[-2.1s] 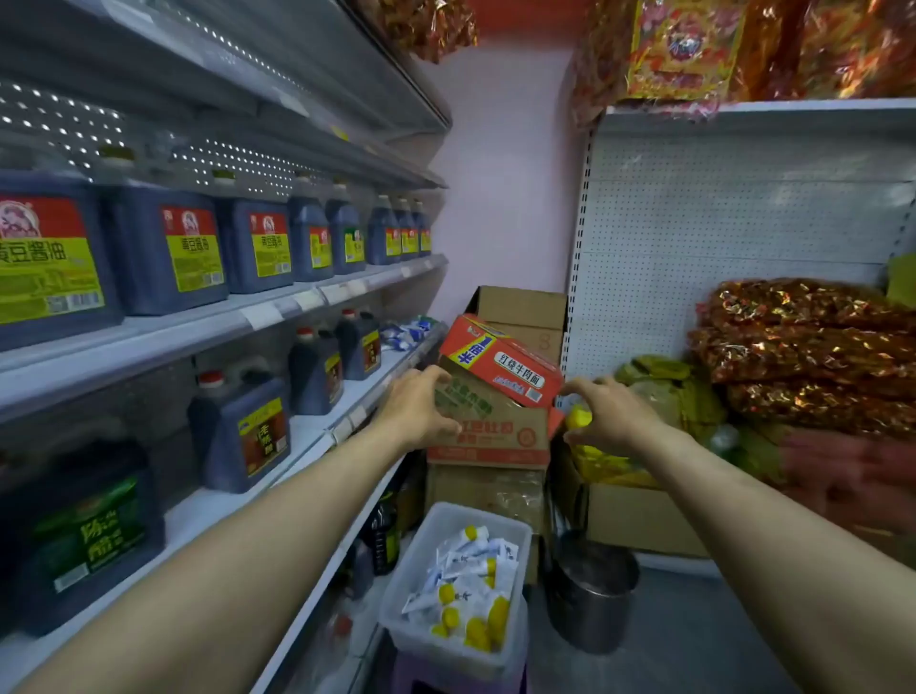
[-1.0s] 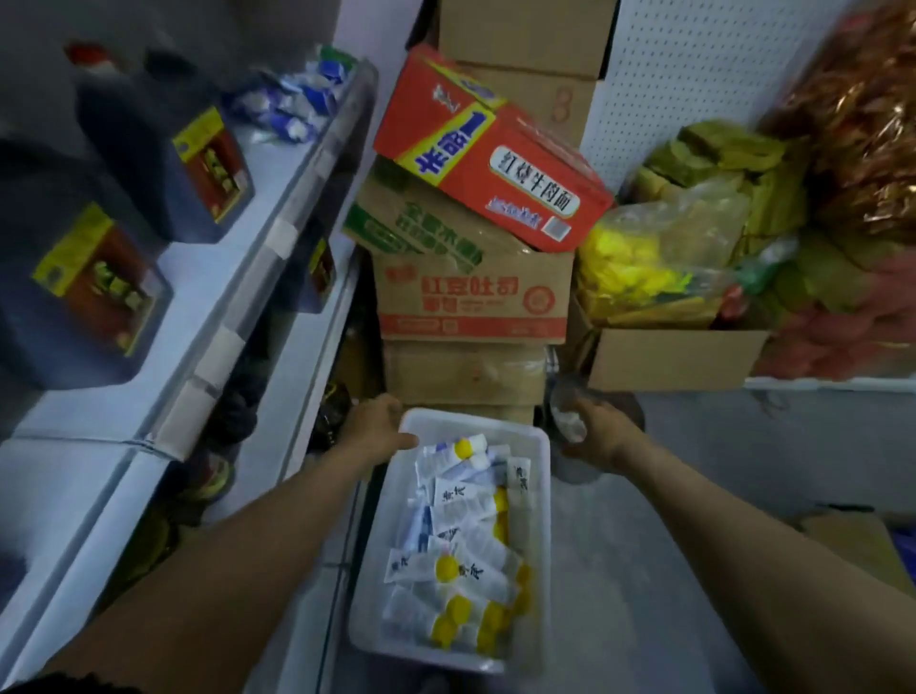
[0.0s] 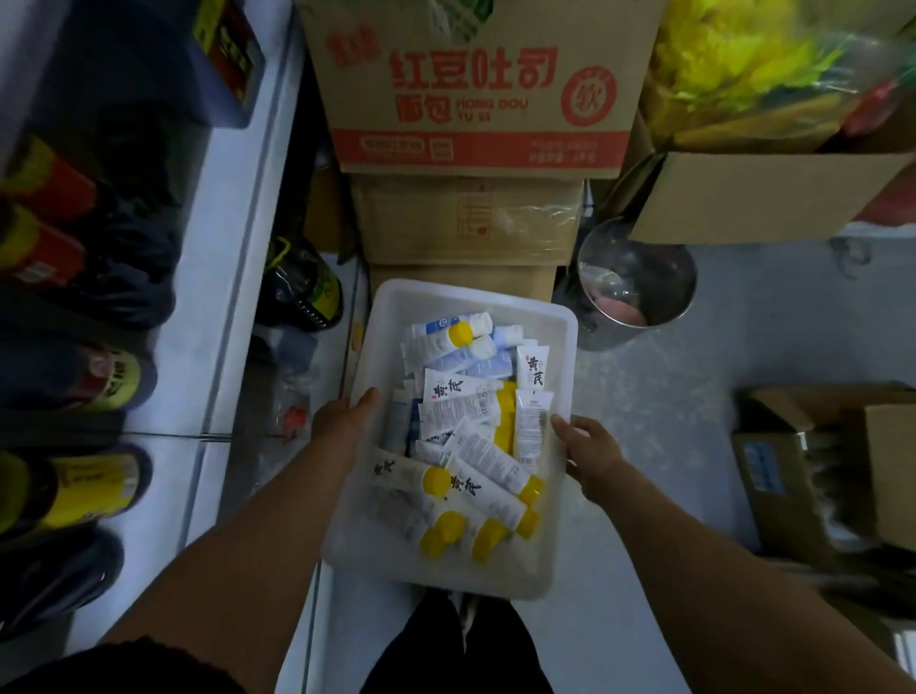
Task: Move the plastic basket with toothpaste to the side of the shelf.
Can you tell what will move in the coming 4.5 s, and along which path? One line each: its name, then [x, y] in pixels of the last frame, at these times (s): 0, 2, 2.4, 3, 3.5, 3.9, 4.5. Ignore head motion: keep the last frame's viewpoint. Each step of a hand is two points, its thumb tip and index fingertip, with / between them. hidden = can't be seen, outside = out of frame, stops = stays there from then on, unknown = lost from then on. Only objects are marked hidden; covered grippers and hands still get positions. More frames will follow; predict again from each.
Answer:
white plastic basket: [455, 435] outside outside hidden hidden hidden hidden
white toothpaste tube with yellow cap: [411, 474] outside outside hidden hidden hidden hidden
white toothpaste tube with yellow cap: [495, 464] outside hidden hidden hidden hidden hidden
white toothpaste tube with yellow cap: [490, 499] outside hidden hidden hidden hidden hidden
left hand: [374, 387]/[362, 406] outside unknown

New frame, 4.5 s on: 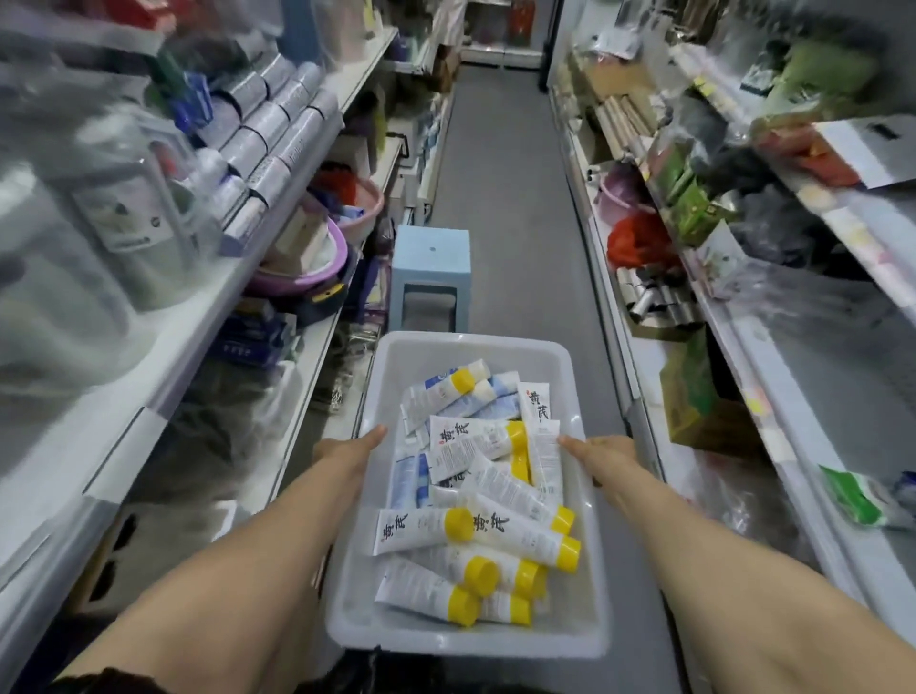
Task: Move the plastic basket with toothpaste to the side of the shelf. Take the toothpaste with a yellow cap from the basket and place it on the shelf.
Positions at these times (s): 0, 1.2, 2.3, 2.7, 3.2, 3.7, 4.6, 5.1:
white plastic basket: [471, 494] [459, 209] [436, 218] [440, 222] stops
white toothpaste tube with yellow cap: [424, 528] [439, 217] [417, 224] [420, 229] [420, 235] [428, 225] [419, 237] [428, 218]
white toothpaste tube with yellow cap: [521, 497] [483, 209] [455, 221] [456, 227] [455, 230] [453, 220] [450, 225] [453, 207]
white toothpaste tube with yellow cap: [522, 534] [484, 189] [451, 202] [452, 208] [453, 212] [449, 202] stops
left hand: [387, 424]/[348, 460] [419, 180]/[396, 205] [402, 196]/[386, 206] [408, 202]/[397, 213] [401, 211]/[394, 219] [427, 211]/[407, 221] [432, 227]/[415, 252] [438, 218]/[435, 230]
right hand: [552, 437]/[574, 459] [498, 195]/[512, 198] [472, 217]/[484, 220] [474, 221]/[485, 224] [473, 221]/[483, 224] [460, 211]/[469, 215] [449, 230]/[461, 230] [450, 213]/[454, 223]

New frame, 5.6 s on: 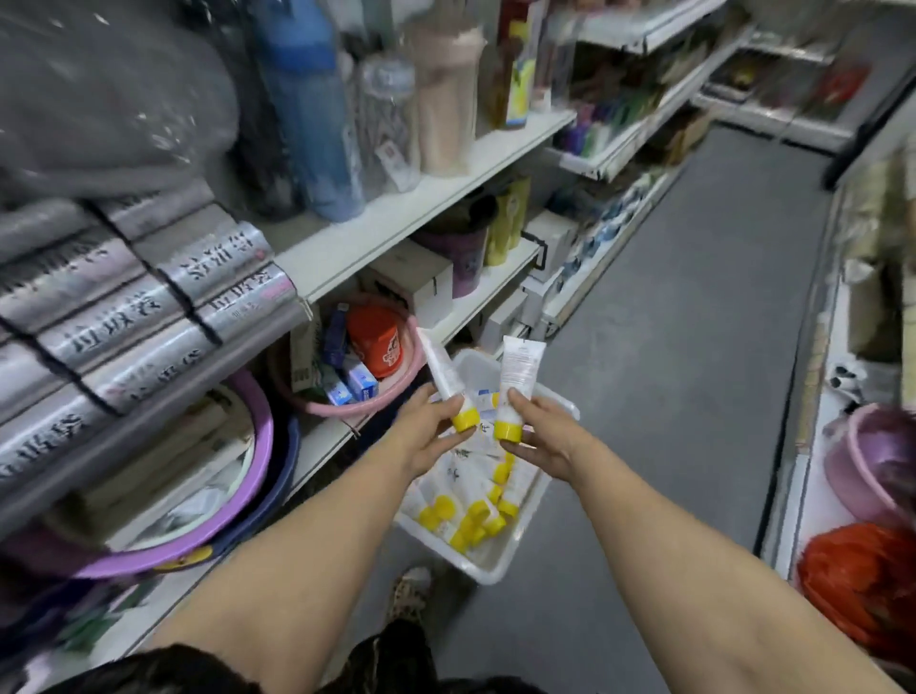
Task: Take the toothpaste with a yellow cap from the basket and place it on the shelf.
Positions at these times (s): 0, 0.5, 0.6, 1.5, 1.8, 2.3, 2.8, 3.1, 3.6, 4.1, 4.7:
white toothpaste tube with yellow cap: [447, 379] [230, 173] [40, 63] hidden hidden hidden hidden hidden hidden hidden hidden
white toothpaste tube with yellow cap: [517, 388] [426, 189] [362, 106] hidden hidden hidden hidden hidden hidden hidden hidden
left hand: [464, 402]/[460, 384] [294, 209]/[294, 189] [165, 125]/[169, 103] unknown
right hand: [507, 394]/[504, 400] [407, 218]/[403, 213] [339, 150]/[340, 141] unknown

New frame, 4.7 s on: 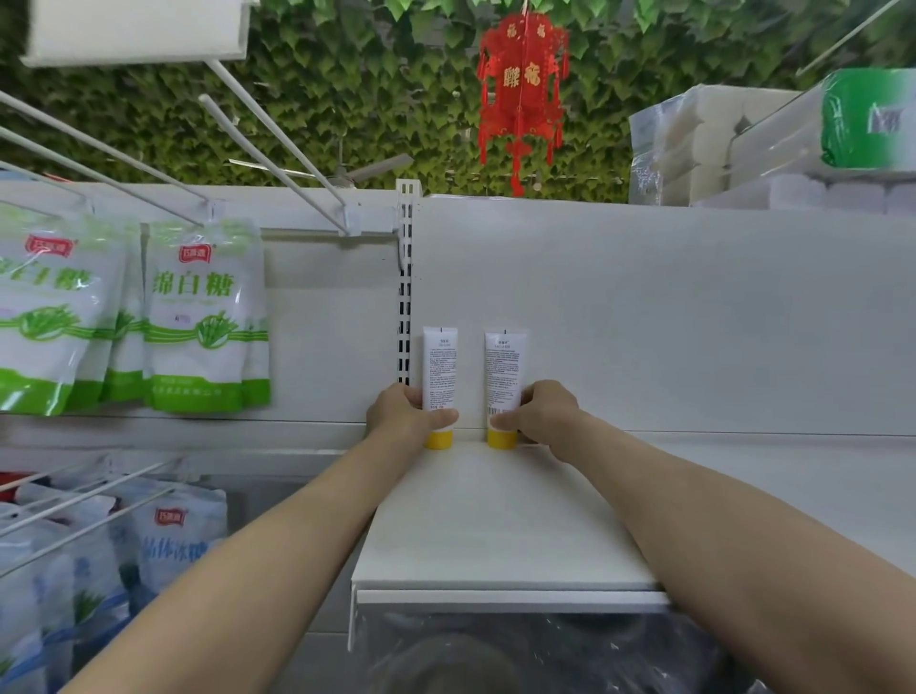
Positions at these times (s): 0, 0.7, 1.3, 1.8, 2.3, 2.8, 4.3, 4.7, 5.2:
left hand: [457, 414]/[427, 404] [454, 415]/[425, 406] [504, 358]/[431, 355] outside unknown
right hand: [490, 424]/[504, 415] [491, 423]/[507, 418] [592, 399]/[616, 378] outside unknown

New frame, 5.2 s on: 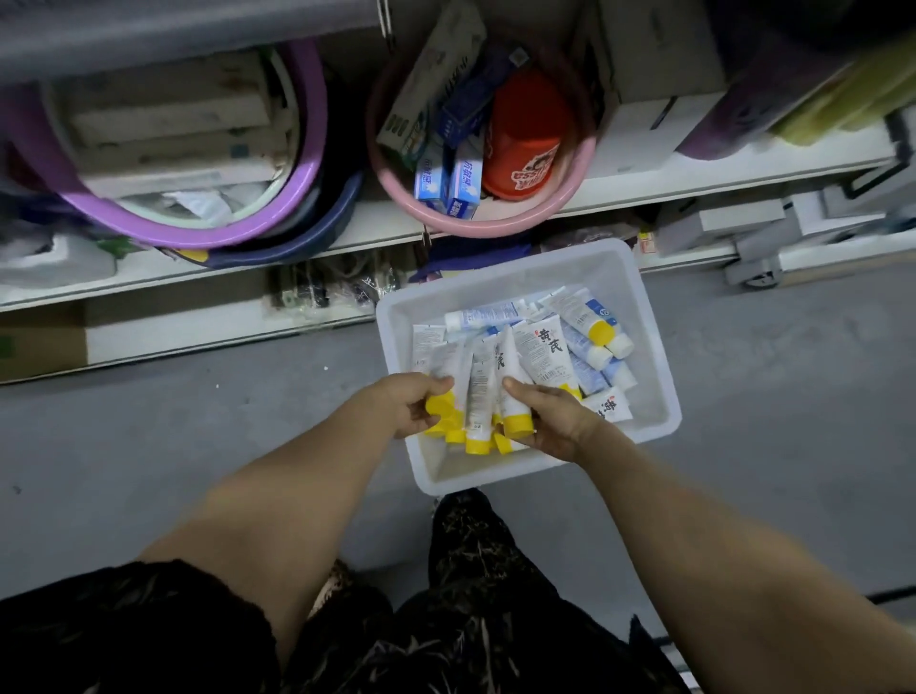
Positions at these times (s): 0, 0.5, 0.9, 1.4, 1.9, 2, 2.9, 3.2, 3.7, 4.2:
white toothpaste tube with yellow cap: [449, 378] [75, 399] hidden hidden hidden hidden hidden hidden hidden hidden
white toothpaste tube with yellow cap: [511, 381] [168, 458] hidden hidden hidden hidden hidden hidden hidden hidden
left hand: [457, 386]/[446, 390] [129, 441]/[119, 424] outside unknown
right hand: [498, 384]/[496, 394] [200, 413]/[232, 412] outside unknown

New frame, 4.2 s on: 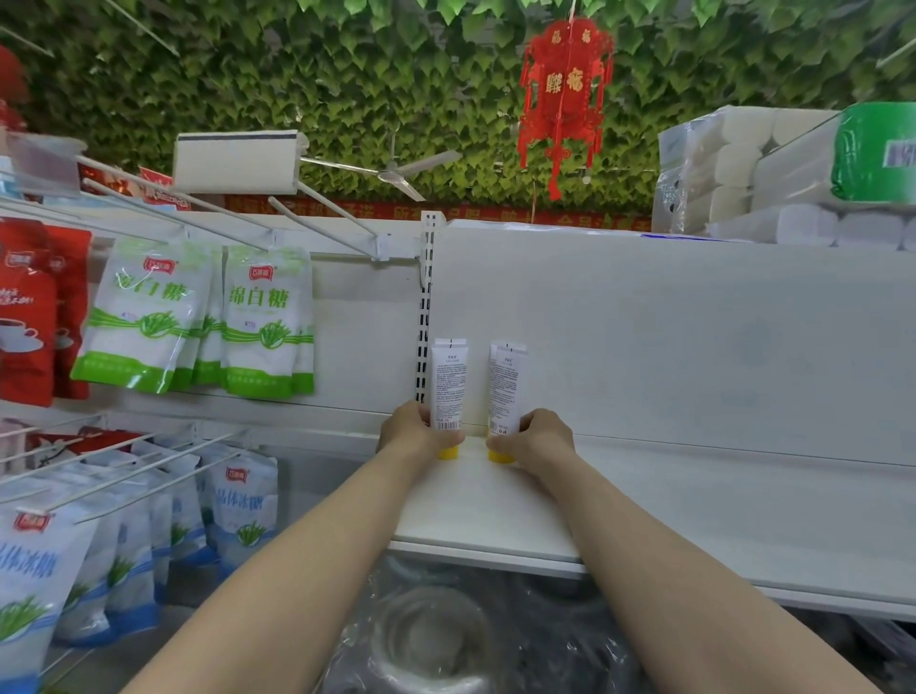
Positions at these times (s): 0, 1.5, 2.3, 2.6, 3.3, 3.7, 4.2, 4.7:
white toothpaste tube with yellow cap: [448, 398] [447, 379] hidden hidden hidden hidden hidden hidden
left hand: [463, 436]/[438, 422] [493, 389]/[435, 361] outside unknown
right hand: [489, 442]/[508, 434] [569, 469]/[594, 430] unknown

